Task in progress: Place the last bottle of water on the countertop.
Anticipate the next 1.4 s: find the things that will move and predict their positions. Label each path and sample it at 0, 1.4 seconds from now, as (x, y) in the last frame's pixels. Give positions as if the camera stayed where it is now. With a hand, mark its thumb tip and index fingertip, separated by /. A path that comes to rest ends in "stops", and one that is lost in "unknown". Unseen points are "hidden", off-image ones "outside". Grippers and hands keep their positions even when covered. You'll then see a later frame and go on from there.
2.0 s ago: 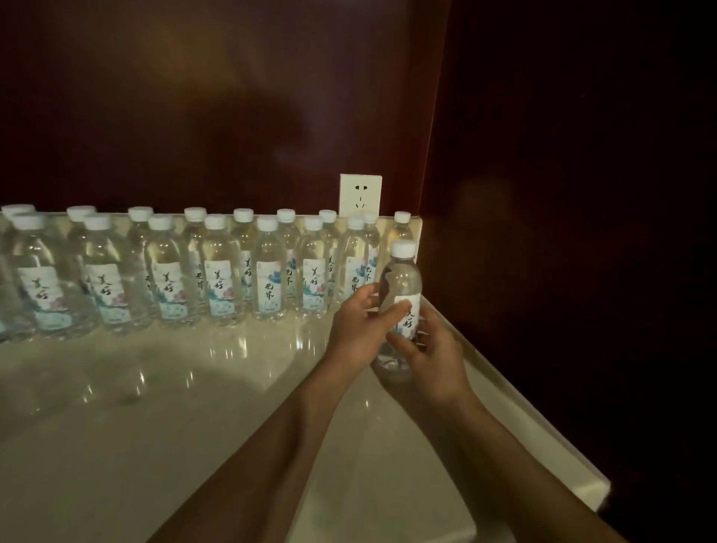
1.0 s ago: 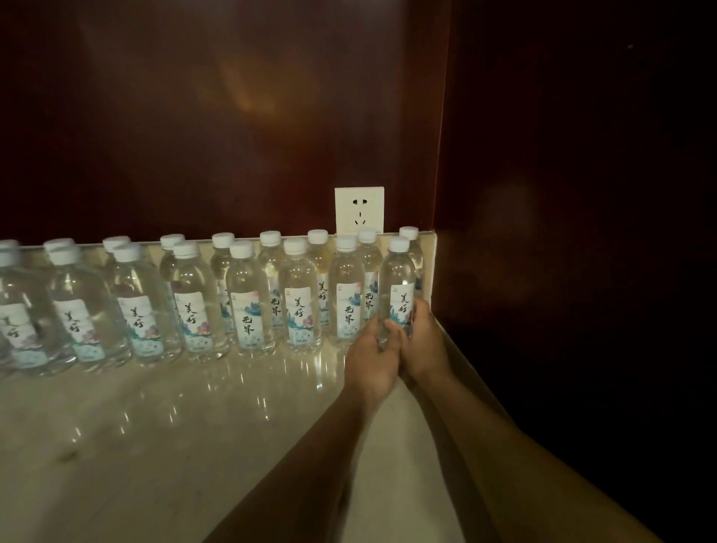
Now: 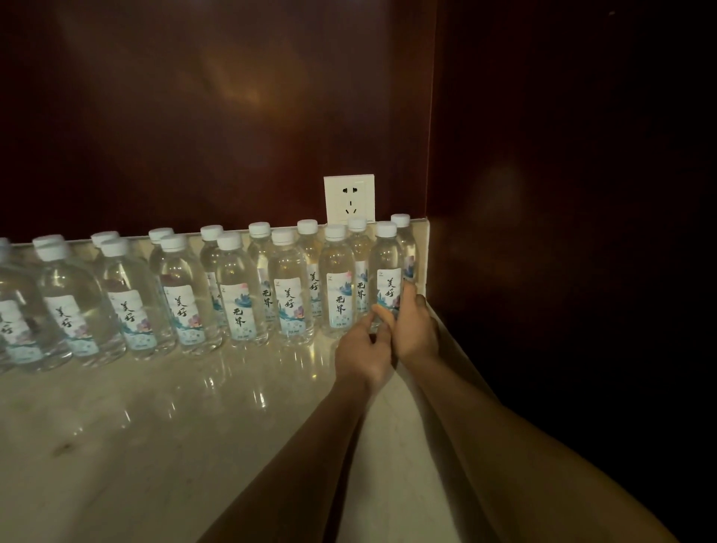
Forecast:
left hand: (384, 316)/(372, 306) (368, 319)/(364, 308)

